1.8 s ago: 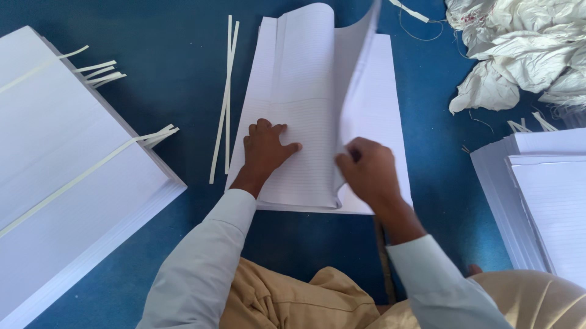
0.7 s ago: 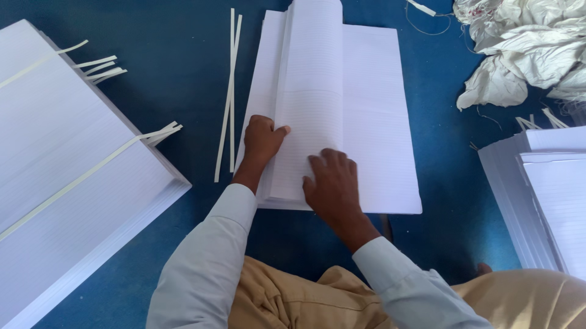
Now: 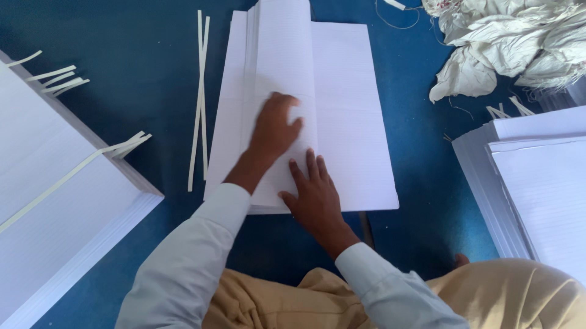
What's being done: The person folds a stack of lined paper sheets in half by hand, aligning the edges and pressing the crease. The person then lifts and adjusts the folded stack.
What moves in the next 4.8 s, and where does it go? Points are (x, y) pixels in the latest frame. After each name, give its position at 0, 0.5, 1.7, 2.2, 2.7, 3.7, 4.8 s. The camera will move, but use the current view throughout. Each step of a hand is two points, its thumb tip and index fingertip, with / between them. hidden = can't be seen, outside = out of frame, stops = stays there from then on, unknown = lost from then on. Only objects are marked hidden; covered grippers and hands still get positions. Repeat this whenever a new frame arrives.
bunch of lined paper sheets: (348, 114) (348, 114) (348, 114) (349, 103) stops
left hand: (300, 120)/(296, 102) (369, 137)/(380, 134) (367, 130)/(369, 126) (366, 131)/(367, 128) (365, 129)/(358, 122) (368, 128)/(361, 123) (371, 124)/(362, 119)
right hand: (280, 194)/(293, 159) (282, 200)/(292, 171) (387, 187)/(394, 190) (391, 175)/(394, 180) (392, 188)/(396, 208) (396, 191)/(402, 189) (392, 182)/(403, 203)

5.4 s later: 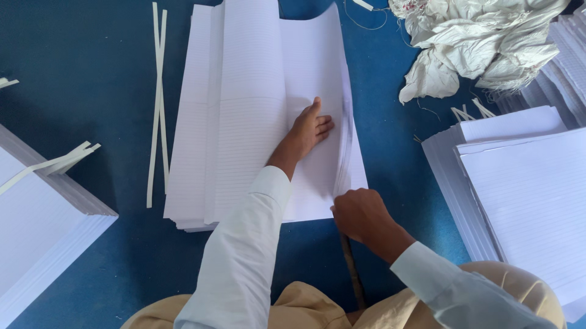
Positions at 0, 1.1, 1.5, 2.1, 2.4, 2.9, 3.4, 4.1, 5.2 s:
bunch of lined paper sheets: (333, 105) (324, 96) (326, 94) stops
left hand: (318, 99)/(317, 106) (303, 96)/(312, 103) (313, 93)/(322, 104) (321, 100)/(312, 103) (320, 104)/(309, 98) (320, 104)/(322, 102) (327, 102)/(326, 101) (320, 113)/(300, 74) (331, 105)/(321, 93)
right hand: (333, 211)/(350, 220) (343, 221)/(346, 219) stops

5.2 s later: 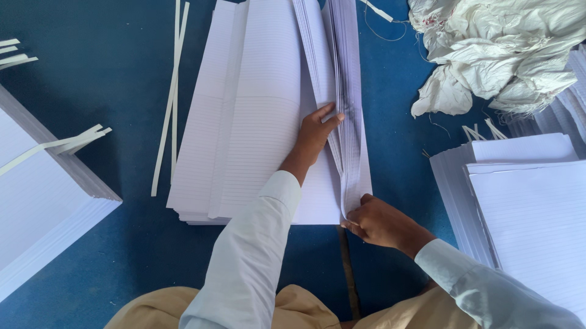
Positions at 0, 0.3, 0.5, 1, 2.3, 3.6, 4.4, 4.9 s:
left hand: (344, 117)/(335, 105) (341, 117)/(337, 105) (338, 117)/(330, 100) (337, 118)/(343, 113) (333, 124)/(342, 113) (333, 126)/(340, 111) (348, 124)/(341, 112) (341, 123)/(337, 108)

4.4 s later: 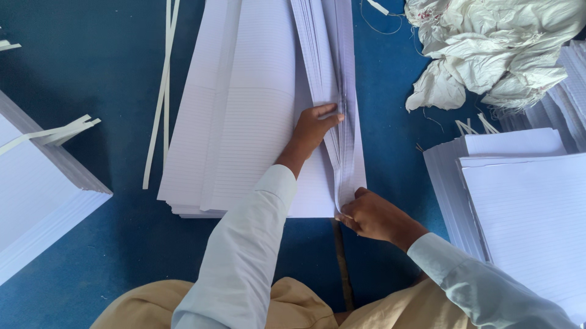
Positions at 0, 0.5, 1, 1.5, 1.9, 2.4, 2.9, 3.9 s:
left hand: (343, 118)/(337, 106) (337, 117)/(333, 102) (337, 114)/(336, 104) (344, 118)/(336, 104) (342, 119)/(337, 105) (342, 119)/(337, 106) (338, 127)/(330, 91) (343, 116)/(339, 108)

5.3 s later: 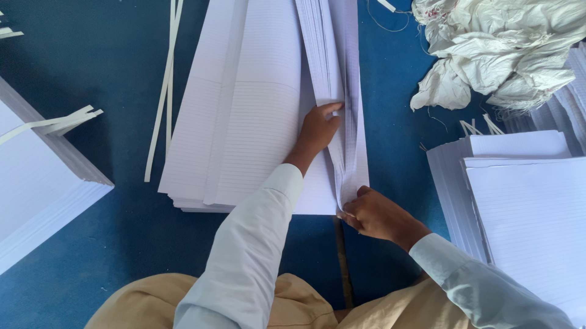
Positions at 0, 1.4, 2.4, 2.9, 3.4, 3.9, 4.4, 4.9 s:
left hand: (338, 115)/(341, 96) (336, 121)/(335, 90) (348, 115)/(341, 102) (338, 117)/(335, 86) (335, 119)/(342, 104) (349, 114)/(342, 103) (351, 117)/(342, 104) (346, 118)/(342, 103)

